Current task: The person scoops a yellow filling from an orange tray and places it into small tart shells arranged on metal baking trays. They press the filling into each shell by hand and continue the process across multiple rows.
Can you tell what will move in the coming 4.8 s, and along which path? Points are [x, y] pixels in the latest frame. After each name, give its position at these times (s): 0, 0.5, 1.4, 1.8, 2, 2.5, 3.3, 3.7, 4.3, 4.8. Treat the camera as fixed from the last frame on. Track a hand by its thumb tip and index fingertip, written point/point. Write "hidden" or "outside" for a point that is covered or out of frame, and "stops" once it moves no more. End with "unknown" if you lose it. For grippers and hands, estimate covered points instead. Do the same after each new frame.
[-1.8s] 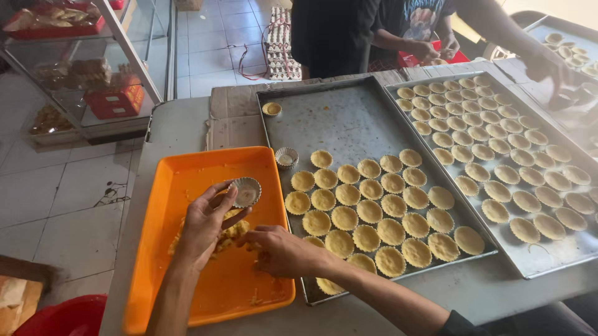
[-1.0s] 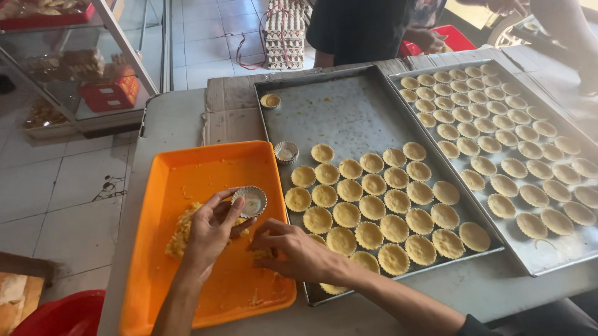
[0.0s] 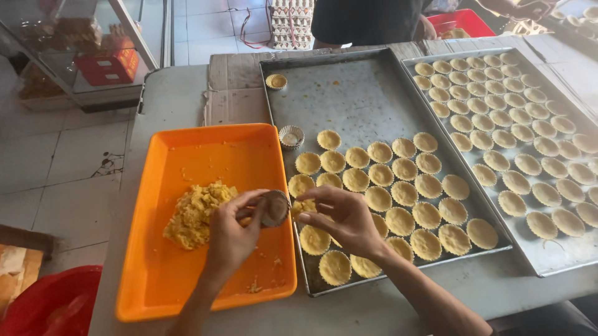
fluted metal tart mold: [273, 208] [297, 129] [292, 118] [298, 129] stops
fluted metal tart mold: [291, 136] [294, 133] [300, 129] [273, 161] [274, 195] [290, 218] [291, 226] [307, 216] [319, 221] [320, 216]
small piece of yellow dough: [303, 209] [282, 241] [276, 257] [272, 256] [283, 243] [293, 220] [294, 226] [306, 217] [316, 223] [315, 217]
left hand: [266, 202]/[269, 191] [288, 119]/[287, 123] [277, 110]/[279, 119] [265, 159]/[266, 155] [263, 189]/[264, 184] [277, 210]/[282, 207] [286, 217]/[291, 210] [304, 232]/[299, 197] [300, 244]/[313, 229] [306, 246]/[319, 229]
right hand: [295, 220]/[292, 198] [276, 256]/[271, 237] [268, 272]/[264, 255] [269, 269]/[263, 249] [279, 256]/[280, 240] [297, 226]/[295, 211] [304, 235]/[303, 226] [316, 224]/[313, 217] [331, 230]/[322, 222] [330, 231]/[323, 222]

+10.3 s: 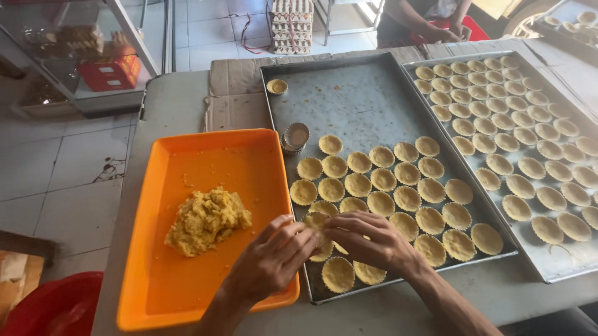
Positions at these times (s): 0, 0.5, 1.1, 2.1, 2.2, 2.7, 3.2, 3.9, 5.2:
right hand: [330, 241]/[326, 231] [334, 244]/[326, 234] [333, 245]/[326, 234] [339, 248]/[329, 237] [341, 245]/[331, 235] [335, 250]/[327, 240] [334, 250]/[328, 242] [339, 254]/[329, 242] [337, 249]/[329, 242]

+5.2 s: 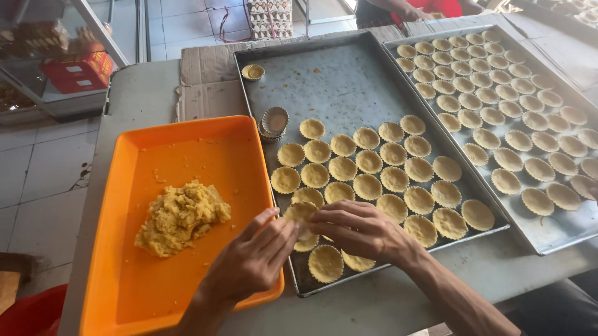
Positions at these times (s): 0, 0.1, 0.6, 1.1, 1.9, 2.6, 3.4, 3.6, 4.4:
left hand: [290, 240]/[299, 227] [294, 245]/[299, 231] [292, 243]/[298, 234] [295, 245]/[301, 234] [294, 244]/[302, 229] [292, 241]/[306, 224] [297, 248]/[302, 233] [291, 245]/[301, 232] [295, 251]/[302, 240]

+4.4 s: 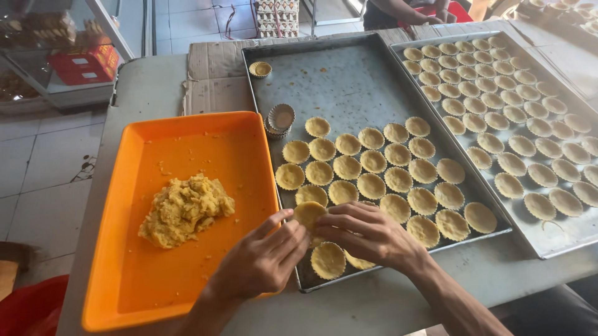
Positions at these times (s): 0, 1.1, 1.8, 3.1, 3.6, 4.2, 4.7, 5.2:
fluted metal tart mold: [310, 217] [313, 218] [315, 222] [309, 220] [304, 223] [292, 223] [278, 218] [277, 218]
small piece of yellow dough: [310, 217] [313, 217] [315, 221] [309, 219] [304, 222] [292, 223] [278, 218] [277, 218]
left hand: [300, 245]/[308, 235] [295, 243]/[308, 231] [305, 248]/[311, 237] [303, 246]/[307, 238] [307, 232]/[288, 189] [284, 216]/[285, 205] [246, 190]/[260, 194] [269, 202]/[268, 207]
right hand: [324, 239]/[315, 231] [329, 239]/[322, 232] [325, 240]/[316, 236] [324, 243]/[319, 236] [324, 240]/[317, 234] [296, 227]/[282, 218] [285, 214]/[274, 214] [278, 207]/[264, 206]

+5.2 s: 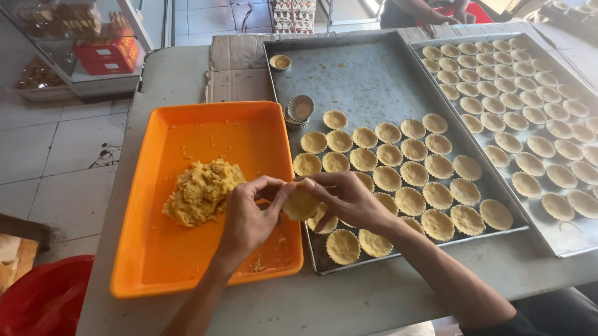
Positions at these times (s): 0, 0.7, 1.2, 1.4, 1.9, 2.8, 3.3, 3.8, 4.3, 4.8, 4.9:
fluted metal tart mold: [300, 201] [304, 206] [303, 203] [303, 203] [302, 204] [303, 203] [310, 207] [306, 207] [306, 209] [274, 226] [272, 209]
small piece of yellow dough: [300, 201] [304, 206] [303, 203] [303, 203] [302, 204] [303, 203] [310, 207] [306, 207] [306, 209] [274, 226] [272, 209]
left hand: [293, 185]/[290, 191] [285, 179]/[291, 197] [289, 183]/[289, 196] [284, 182]/[291, 185] [296, 187]/[294, 195] [294, 187]/[296, 194] [283, 182]/[293, 198] [300, 194]/[288, 211] [280, 180]/[286, 199] [271, 200]/[267, 209] [265, 206]/[270, 209]
right hand: [303, 188]/[288, 188] [310, 194]/[303, 186] [309, 203]/[295, 195] [313, 199]/[298, 187] [307, 209]/[295, 179] [308, 204]/[298, 184] [317, 188]/[303, 184] [313, 202]/[300, 194] [314, 201]/[298, 192] [280, 211]/[264, 205] [281, 194]/[266, 187]

